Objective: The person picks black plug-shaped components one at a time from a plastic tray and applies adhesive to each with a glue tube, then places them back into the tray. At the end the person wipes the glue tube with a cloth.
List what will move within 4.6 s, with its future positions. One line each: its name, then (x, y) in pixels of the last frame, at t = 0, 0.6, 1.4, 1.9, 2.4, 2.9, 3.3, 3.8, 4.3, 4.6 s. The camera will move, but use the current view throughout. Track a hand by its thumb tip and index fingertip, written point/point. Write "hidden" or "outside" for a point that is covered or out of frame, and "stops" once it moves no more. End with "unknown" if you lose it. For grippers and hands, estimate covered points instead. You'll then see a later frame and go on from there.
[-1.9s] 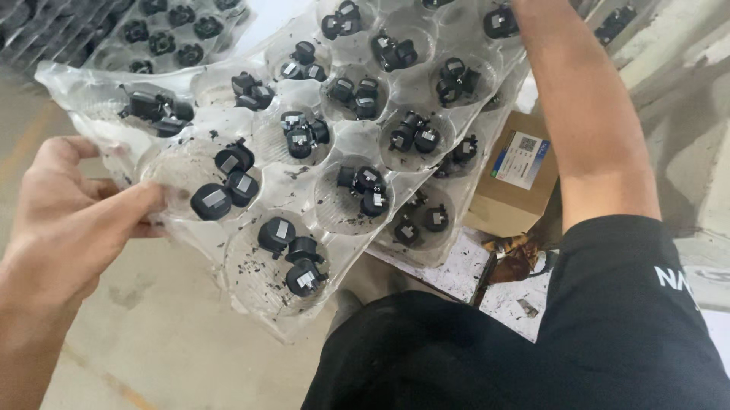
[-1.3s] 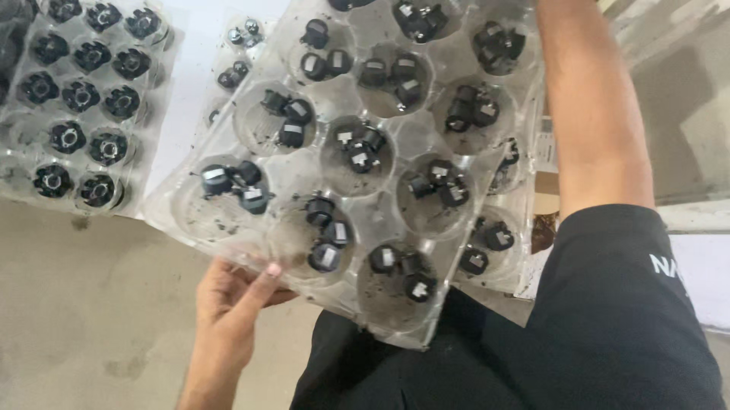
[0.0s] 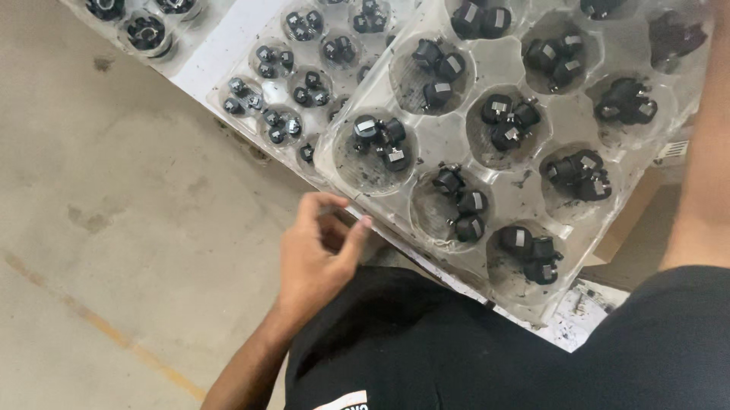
large clear plastic tray of components: (510, 123) (487, 139) stops
white glue tube: hidden (647, 231) (497, 310) (402, 269) (385, 272) (373, 262) (376, 265) (376, 264) (371, 269) (374, 264)
black plug-shaped component: (395, 157) (390, 155) (372, 167) (338, 155) (317, 166) (321, 164) (325, 164) (327, 159) (319, 186) (320, 184)
left hand: (364, 224)/(344, 208) (353, 170)/(362, 131) (370, 179)/(387, 157) (330, 179)/(337, 149) (320, 185)/(331, 139) (312, 181)/(334, 139) (319, 187)/(341, 141) (322, 182)/(342, 140) (300, 197)/(339, 172) (300, 195)/(338, 174)
right hand: (684, 48)/(705, 45) (634, 238)/(646, 217) (493, 321)/(508, 331) (411, 275)/(429, 316) (399, 285)/(400, 320) (377, 280)/(383, 307) (387, 280)/(383, 309) (388, 288)/(383, 309) (365, 291)/(386, 317) (367, 287)/(385, 312)

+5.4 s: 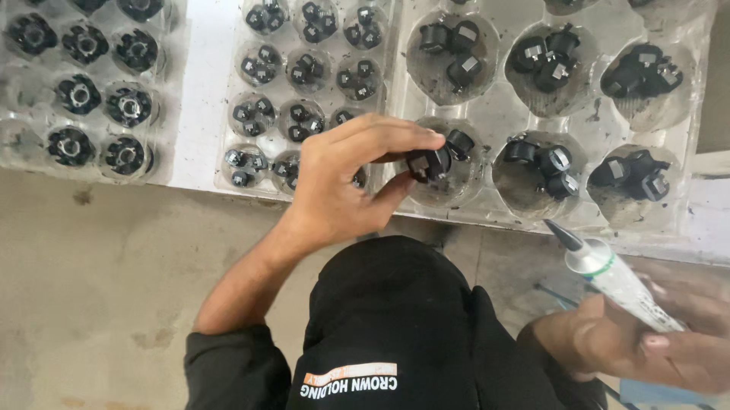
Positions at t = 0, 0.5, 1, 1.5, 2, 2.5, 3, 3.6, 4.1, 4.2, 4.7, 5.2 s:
white glue tube: (618, 282) (614, 280) (613, 272) (523, 264) (514, 262) (518, 271) (538, 290) (518, 272) (567, 274) (595, 274) (616, 270) (600, 270)
black plug-shaped component: (428, 164) (447, 189) stops
black plug-shaped component: hidden hidden (424, 145) (424, 205) (428, 199) (430, 205) (441, 230) (434, 227) (423, 179) (414, 162) (415, 157) (415, 156)
black plug-shaped component: (459, 143) (459, 143) (459, 143) (459, 143) (459, 143) (459, 143) (459, 143) (459, 143) (459, 143) (459, 143) (459, 143) (453, 168)
left hand: (415, 191)/(433, 154) (427, 184)/(445, 157) (419, 174)/(416, 143) (426, 216)/(427, 176) (414, 215)/(428, 172) (423, 223)/(431, 177) (434, 249)/(440, 202) (419, 246)/(436, 206) (419, 206)/(423, 160) (413, 186)/(417, 144) (432, 179)/(423, 133) (469, 143)/(477, 127)
right hand: (635, 282)/(666, 309) (629, 289)/(674, 314) (621, 267)/(658, 309) (545, 274)/(573, 302) (541, 276)/(563, 304) (541, 284)/(572, 316) (559, 313)/(582, 325) (542, 278)/(566, 316) (584, 280)/(623, 317) (602, 281)/(645, 320) (610, 277)/(661, 320) (600, 280)/(648, 321)

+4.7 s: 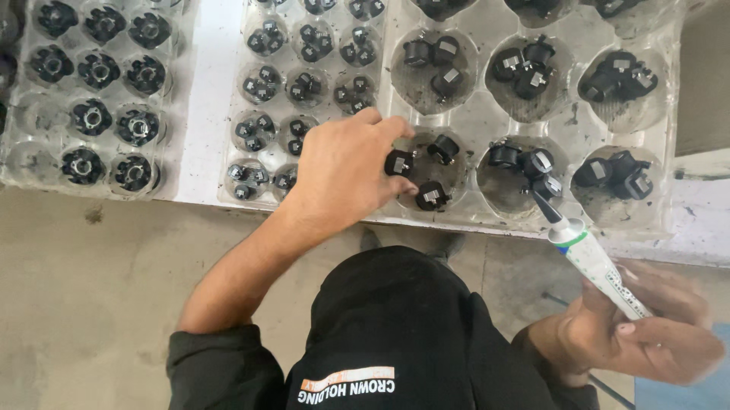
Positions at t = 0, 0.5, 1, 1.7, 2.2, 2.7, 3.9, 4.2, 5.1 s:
white glue tube: (595, 265) (582, 267) (548, 290) (508, 279) (508, 277) (505, 272) (509, 263) (527, 264) (606, 269)
black plug-shaped component: (444, 148) (436, 171) (423, 205) (421, 218) (423, 218) (422, 207) (427, 221) (426, 218) (442, 146)
left hand: (416, 183)/(405, 140) (453, 149)/(460, 134) (433, 223)/(422, 173) (417, 231)/(420, 191) (421, 235)/(427, 190) (425, 230)/(425, 183) (409, 235)/(431, 204) (417, 233)/(429, 195) (422, 136)/(456, 141)
right hand: (588, 272)/(642, 313) (581, 275)/(632, 316) (555, 286)/(609, 322) (539, 290)/(554, 327) (543, 278)/(559, 322) (537, 277)/(553, 316) (538, 262)/(561, 297) (566, 269)/(583, 302) (609, 285)/(656, 321)

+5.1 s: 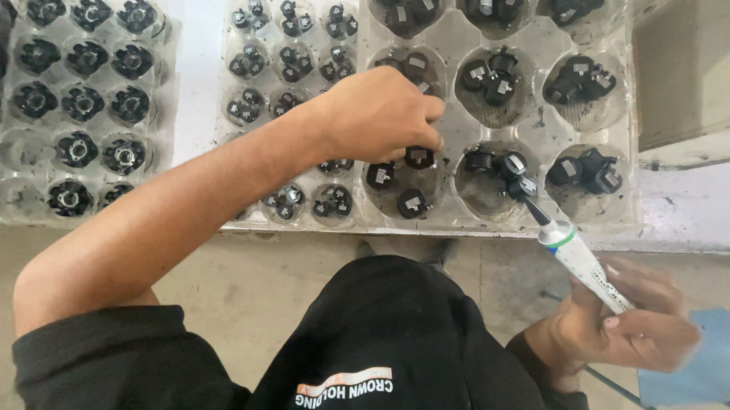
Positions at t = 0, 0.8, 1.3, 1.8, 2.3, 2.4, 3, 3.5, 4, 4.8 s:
white glue tube: (581, 262) (577, 259) (579, 270) (506, 287) (491, 277) (490, 278) (489, 279) (500, 280) (502, 280) (534, 289)
black plug-shaped component: (425, 89) (403, 129) (383, 163) (412, 233) (407, 225) (408, 225) (410, 223) (417, 232) (426, 242) (396, 226)
left hand: (399, 147)/(432, 150) (426, 104)/(415, 84) (376, 174)/(370, 143) (418, 244)/(408, 202) (400, 236)/(400, 199) (400, 239)/(402, 199) (406, 239)/(406, 198) (417, 253)/(414, 209) (413, 263)/(425, 223) (396, 238)/(393, 198)
right hand: (583, 276)/(631, 308) (579, 272)/(620, 305) (572, 274)/(623, 316) (526, 281)/(554, 321) (514, 273)/(536, 313) (516, 274)/(536, 313) (515, 273)/(535, 311) (518, 284)/(548, 315) (527, 285)/(543, 316) (557, 281)/(583, 320)

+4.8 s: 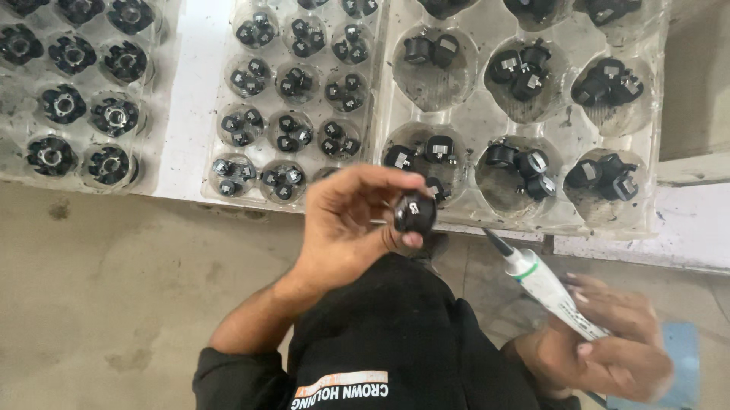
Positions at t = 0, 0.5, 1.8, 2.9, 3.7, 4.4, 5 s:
white glue tube: (549, 292) (544, 278) (534, 266) (511, 268) (513, 271) (520, 273) (527, 274)
black plug-shaped component: (415, 213) (436, 85) (447, 89) stops
black plug-shaped component: (417, 49) hidden (442, 183) (436, 202) (435, 213) (445, 226) (441, 223)
left hand: (417, 226)/(418, 183) (422, 95)/(442, 64) (438, 203)/(443, 160) (428, 222)/(444, 172) (438, 237)/(441, 188) (432, 243)/(451, 204) (433, 237)/(444, 199)
right hand: (575, 285)/(596, 326) (552, 281)/(588, 318) (548, 261)/(593, 298) (542, 263)/(558, 307) (531, 264)/(552, 306) (547, 275)/(565, 307) (570, 273)/(579, 310)

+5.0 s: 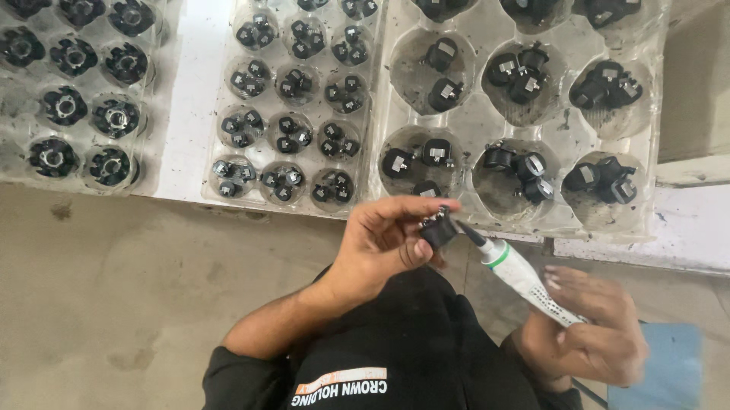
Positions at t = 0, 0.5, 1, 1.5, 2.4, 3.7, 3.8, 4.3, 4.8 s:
white glue tube: (525, 279) (563, 280) (564, 270) (562, 273) (524, 282) (545, 278) (550, 273) (591, 271) (623, 264)
black plug-shaped component: (438, 229) (407, 72) stops
black plug-shaped component: (441, 54) (441, 54) (447, 105) (455, 176) (444, 221) (463, 222) (472, 221) (524, 218) (566, 216)
left hand: (430, 243)/(442, 204) (411, 87)/(395, 59) (457, 62)/(436, 38) (453, 196)/(433, 158) (436, 236)/(450, 190) (457, 243)/(470, 196) (462, 240)/(478, 194) (510, 233)/(526, 193) (548, 232)/(567, 196)
right hand: (568, 279)/(577, 315) (565, 289)/(605, 325) (559, 276)/(597, 318) (575, 265)/(608, 309) (570, 287)/(573, 312) (566, 295)/(589, 307) (557, 287)/(597, 302) (582, 290)/(641, 297) (629, 287)/(693, 293)

